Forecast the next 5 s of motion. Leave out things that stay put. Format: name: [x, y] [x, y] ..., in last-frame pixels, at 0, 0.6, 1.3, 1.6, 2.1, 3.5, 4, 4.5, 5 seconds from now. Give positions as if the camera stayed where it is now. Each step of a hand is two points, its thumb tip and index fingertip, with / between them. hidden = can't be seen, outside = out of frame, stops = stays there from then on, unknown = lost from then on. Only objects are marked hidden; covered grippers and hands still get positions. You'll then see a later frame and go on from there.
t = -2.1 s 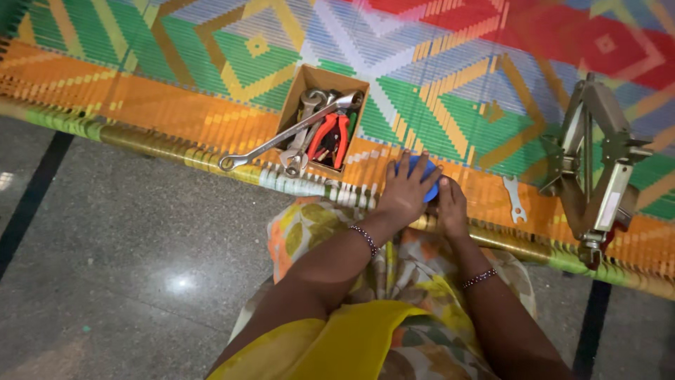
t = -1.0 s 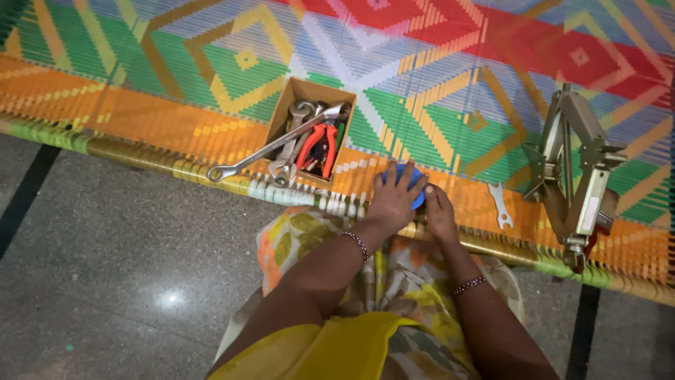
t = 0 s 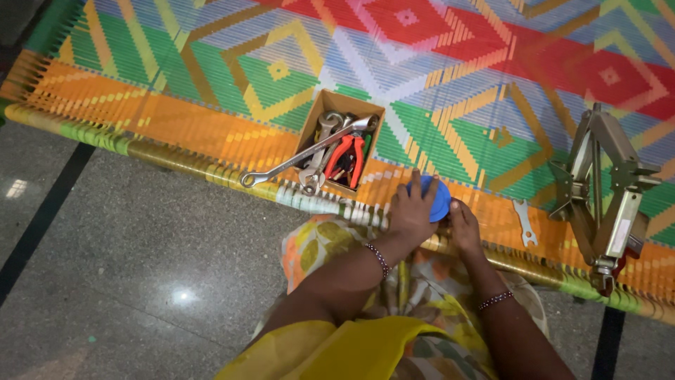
jar with blue lid: [430, 199] [375, 114] [335, 103] [336, 110] [336, 110] [336, 110] [337, 109] stops
long silver ring spanner: [308, 152] [308, 152] [308, 152] [308, 152] [315, 150] [342, 146] [333, 147] stops
left hand: [433, 224]/[435, 177] [397, 136]/[368, 88] [346, 128]/[324, 76] [307, 138]/[298, 136] [300, 149]/[292, 149] [322, 165]/[317, 157] [333, 133]/[304, 101] [363, 117]/[322, 80] [346, 129]/[344, 80]
right hand: [456, 203]/[443, 200] [447, 203]/[437, 200] [447, 203]/[440, 201] [447, 202]/[439, 199] [445, 201]/[439, 198] [445, 201]/[438, 198] [441, 201]/[436, 197] stops

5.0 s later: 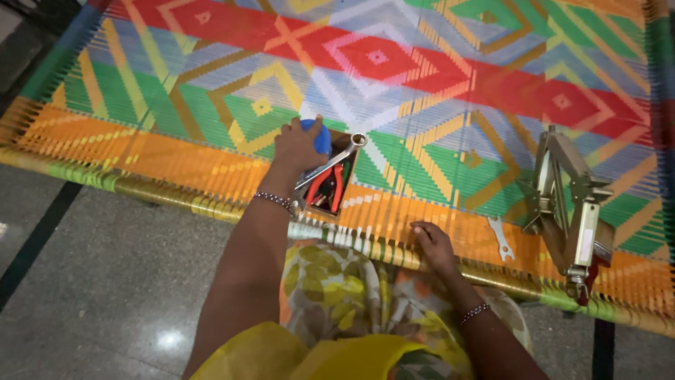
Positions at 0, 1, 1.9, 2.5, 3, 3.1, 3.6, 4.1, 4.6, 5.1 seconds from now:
metal scissor jack: [566, 209] [566, 209] [550, 193] [526, 198] [431, 198] [428, 200] [427, 211] [426, 208] [422, 206] [420, 204]
small flat silver wrench: [501, 239] [501, 239] [501, 239] [501, 239] [501, 239] [501, 239] [501, 239] [487, 226] [486, 225] [482, 223]
left hand: [323, 161]/[319, 117] [345, 199]/[330, 162] [382, 236]/[385, 208] [388, 224]/[392, 207] [391, 224]/[394, 205] [392, 224]/[396, 206] [396, 229]/[400, 213] [400, 236]/[405, 225] [402, 282]/[403, 283] [412, 289]/[412, 282]
right hand: [417, 230]/[413, 227] [416, 230]/[412, 227] [542, 221]/[564, 227] [522, 218]/[538, 226] [435, 218]/[447, 219] [429, 223]/[447, 219] [434, 223]/[436, 229] [482, 234]/[486, 229] [487, 240]/[494, 225] [480, 237]/[485, 224]

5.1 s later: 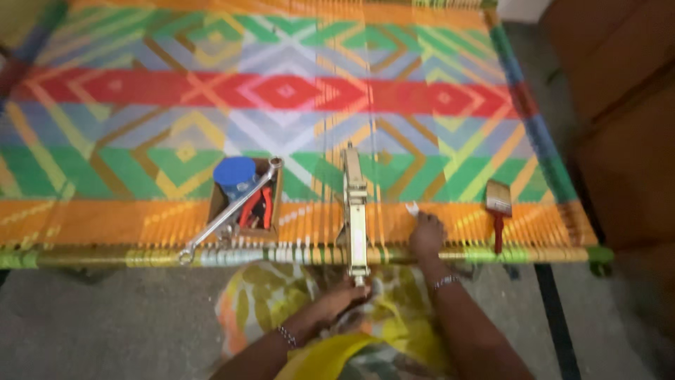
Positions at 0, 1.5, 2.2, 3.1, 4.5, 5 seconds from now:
metal scissor jack: [355, 209] [346, 206] [359, 200] [352, 201] [356, 193] [356, 194]
small flat silver wrench: [417, 213] [411, 220] [398, 230] [382, 258] stops
left hand: [368, 289]/[369, 284] [359, 259]/[360, 270] [373, 266]/[374, 279] [373, 288]/[371, 288] [371, 280]/[369, 267] [347, 215]/[339, 203]
right hand: [419, 226]/[421, 214] [417, 222]/[421, 201] [405, 240]/[408, 222] [395, 261]/[390, 252] [384, 266]/[379, 268] [382, 257]/[377, 265]

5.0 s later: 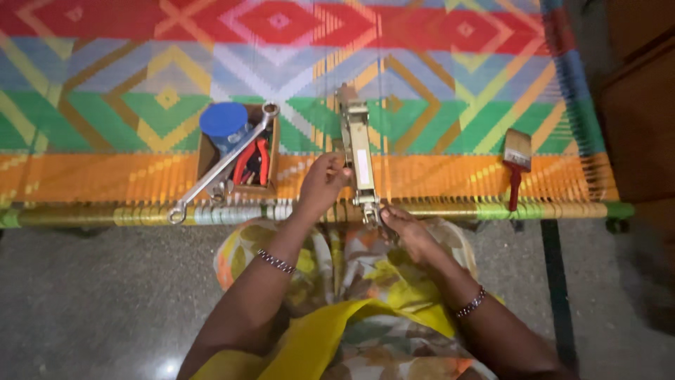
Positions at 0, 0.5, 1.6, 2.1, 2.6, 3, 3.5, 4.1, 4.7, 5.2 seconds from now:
metal scissor jack: [358, 146] [356, 155] [343, 176] [329, 185] [331, 189] [332, 189] [336, 188] [342, 189] [344, 195] [342, 199]
small flat silver wrench: [384, 214] hidden hidden [455, 177] [454, 172] [434, 175] [442, 174] [449, 178] [446, 182] [447, 189]
left hand: [348, 170]/[338, 156] [356, 127]/[360, 132] [335, 146]/[344, 141] [331, 162]/[338, 162] [345, 173]/[350, 176] [346, 174]/[352, 176] [357, 183]/[358, 185] [335, 202]/[322, 161] [330, 207]/[325, 176] [320, 209]/[320, 186]
right hand: [384, 214]/[379, 222] [390, 216]/[389, 211] [468, 158]/[432, 163] [457, 166]/[434, 172] [447, 165]/[436, 173] [427, 172]/[426, 189] [428, 171]/[426, 179] [433, 174]/[430, 183] [445, 174]/[427, 195] [434, 191]/[430, 199]

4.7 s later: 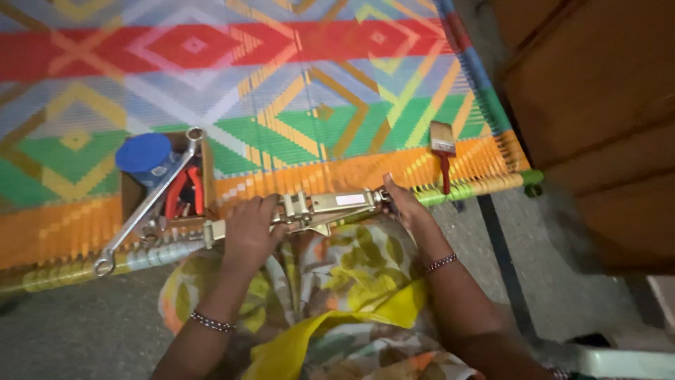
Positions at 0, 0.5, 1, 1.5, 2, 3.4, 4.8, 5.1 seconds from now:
left hand: [285, 226]/[274, 197] [276, 230]/[272, 207] [278, 230]/[269, 210] [276, 229]/[264, 212] [280, 231]/[267, 214] [286, 232]/[273, 218] stops
right hand: [387, 175]/[375, 197] [380, 192]/[379, 200] [383, 184]/[384, 187] [390, 174]/[384, 189] [387, 182]/[386, 189] [386, 183]/[379, 183] [383, 175]/[383, 182] [392, 173]/[387, 188]

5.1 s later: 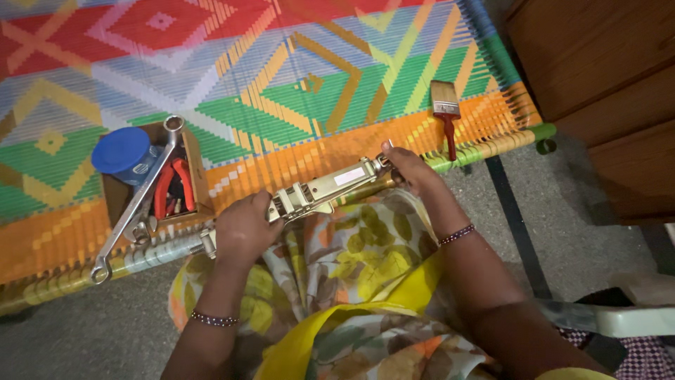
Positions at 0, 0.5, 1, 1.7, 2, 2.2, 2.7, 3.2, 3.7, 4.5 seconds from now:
metal scissor jack: [294, 201] [293, 203] [292, 201] [292, 199] [308, 196] [311, 196] [315, 196] [299, 181] [310, 182] [317, 184]
small flat silver wrench: [389, 148] [392, 153] [391, 152] [387, 151] [407, 145] [408, 148] [412, 149] [410, 149] [414, 149] [418, 149]
left hand: [283, 222]/[264, 206] [279, 223]/[262, 204] [277, 221]/[263, 201] [279, 220]/[265, 197] [284, 217]/[274, 200] [288, 217]/[278, 200] [290, 231]/[269, 192] [218, 211]/[214, 195] [213, 215]/[221, 207] [214, 210]/[220, 207]
right hand: [387, 145]/[383, 161] [377, 159]/[376, 166] [376, 156]/[378, 169] [376, 158]/[376, 161] [389, 151]/[388, 154] [390, 153]/[391, 157] [394, 154]/[394, 154] [391, 153]/[395, 154] [397, 146]/[394, 148] [399, 149]/[397, 156]

